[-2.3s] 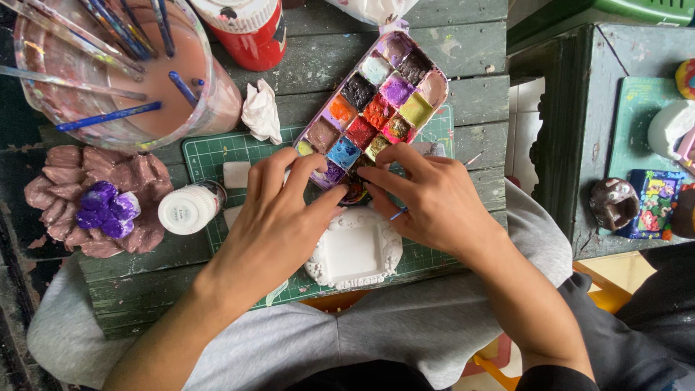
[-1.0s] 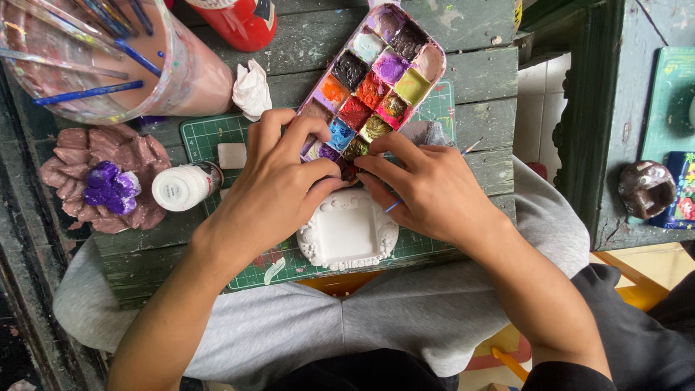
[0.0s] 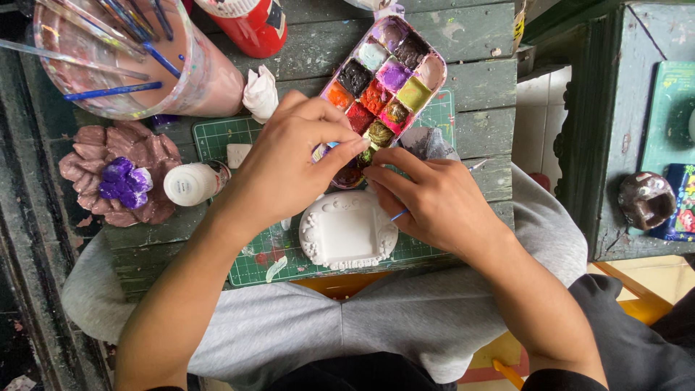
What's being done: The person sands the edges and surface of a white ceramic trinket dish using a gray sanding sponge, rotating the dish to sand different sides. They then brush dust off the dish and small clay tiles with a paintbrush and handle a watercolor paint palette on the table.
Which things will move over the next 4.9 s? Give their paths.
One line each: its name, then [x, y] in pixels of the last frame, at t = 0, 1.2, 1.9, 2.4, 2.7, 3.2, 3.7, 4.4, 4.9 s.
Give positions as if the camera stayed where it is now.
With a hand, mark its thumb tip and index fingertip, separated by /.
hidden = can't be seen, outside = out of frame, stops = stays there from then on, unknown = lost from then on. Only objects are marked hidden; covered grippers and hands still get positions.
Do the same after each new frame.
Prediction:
thin blue paintbrush: [437, 190] [421, 168] [452, 156] [544, 141] [577, 124] [517, 170] [530, 165] [441, 201] [430, 200]
left hand: [359, 149]/[360, 140] [330, 192]/[332, 176] [336, 195]/[332, 174] [336, 195]/[332, 173] [336, 196]/[333, 173] [328, 193]/[335, 176] [311, 181]/[313, 158] [313, 191]/[320, 159] [312, 196]/[327, 165]
right hand: [378, 190]/[373, 176] [360, 169]/[359, 152] [391, 143]/[394, 128] [470, 89]/[479, 76] [535, 66]/[554, 42] [458, 154]/[432, 138] [463, 150]/[444, 133] [402, 157]/[393, 138] [397, 170]/[386, 146]

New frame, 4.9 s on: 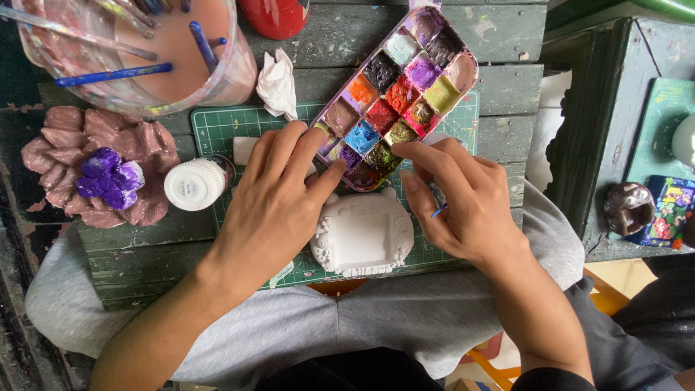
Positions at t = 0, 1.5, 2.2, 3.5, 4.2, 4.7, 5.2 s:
thin blue paintbrush: [445, 206] [434, 166] hidden [423, 143] [421, 139] [432, 134] [437, 123]
left hand: [316, 194]/[334, 161] [317, 199]/[333, 170] [318, 210]/[334, 172] [325, 209]/[339, 173] stops
right hand: [410, 173]/[403, 148] [407, 169]/[389, 136] [385, 164]/[378, 142] [373, 157]/[369, 142] [379, 155]/[372, 137] [385, 147]/[379, 129] [393, 136]/[382, 110]

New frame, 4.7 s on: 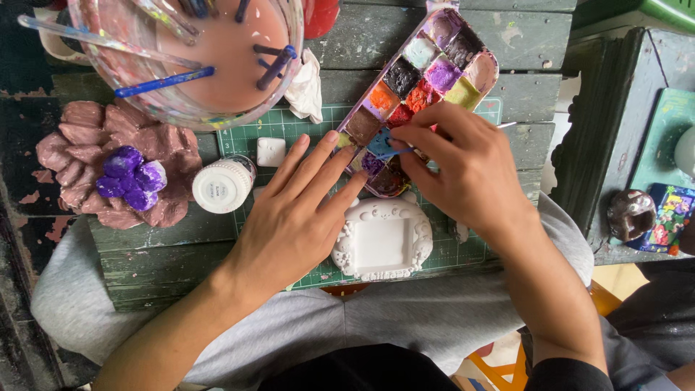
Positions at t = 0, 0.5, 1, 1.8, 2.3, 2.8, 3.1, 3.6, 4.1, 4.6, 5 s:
multicolor paint palette: [415, 104] [415, 104] [415, 104] [415, 104] [415, 104] [415, 104] [419, 107] [399, 113] [386, 127] stops
thin blue paintbrush: [451, 138] [455, 128] [444, 129] [442, 134] [444, 135] [462, 136] [508, 151] [533, 143] [443, 166] [429, 148] [423, 151]
left hand: [343, 211]/[358, 176] [340, 209]/[357, 175] [338, 210]/[357, 176] [341, 208]/[357, 175] [341, 207]/[357, 175] [363, 193]/[348, 160] [406, 187]/[392, 93] [372, 176]/[372, 55] [367, 198]/[361, 75] [377, 198]/[354, 73] [373, 196]/[349, 73]
right hand: [401, 150]/[398, 131] [410, 139]/[400, 112] [411, 138]/[402, 119] [404, 150]/[403, 130] [410, 148]/[404, 129] [431, 145]/[419, 123] [448, 162]/[475, 143] [471, 156]/[522, 123] [413, 165]/[398, 148] [402, 167]/[372, 147] [396, 162]/[371, 139]

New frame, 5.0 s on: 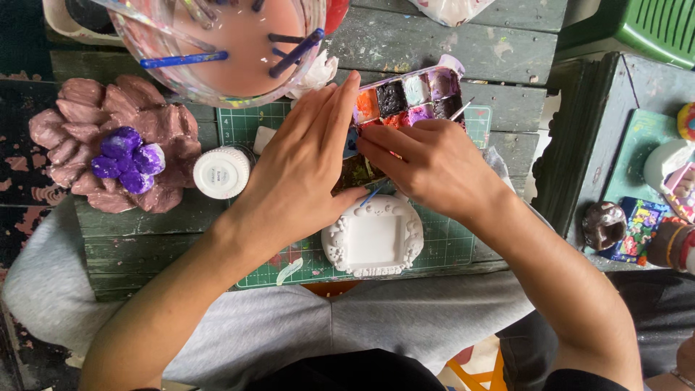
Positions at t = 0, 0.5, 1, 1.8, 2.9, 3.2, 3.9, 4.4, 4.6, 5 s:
thin blue paintbrush: [416, 153] [417, 151] [418, 143] [416, 147] [413, 145] [403, 140] [403, 143] [424, 141] [409, 142] [398, 136]
left hand: [366, 195]/[351, 72] [368, 193]/[350, 72] [366, 192]/[349, 66] [363, 186]/[352, 69] [365, 189]/[343, 57] [363, 186]/[345, 57] [364, 182]/[332, 50] stops
right hand: [390, 163]/[366, 139] [395, 164]/[366, 138] [389, 146]/[375, 131] [388, 155]/[368, 135] [382, 141]/[377, 129] [369, 144]/[373, 134] [367, 133]/[379, 123] [393, 132]/[394, 121] [369, 140]/[373, 122] [368, 129]/[373, 123]

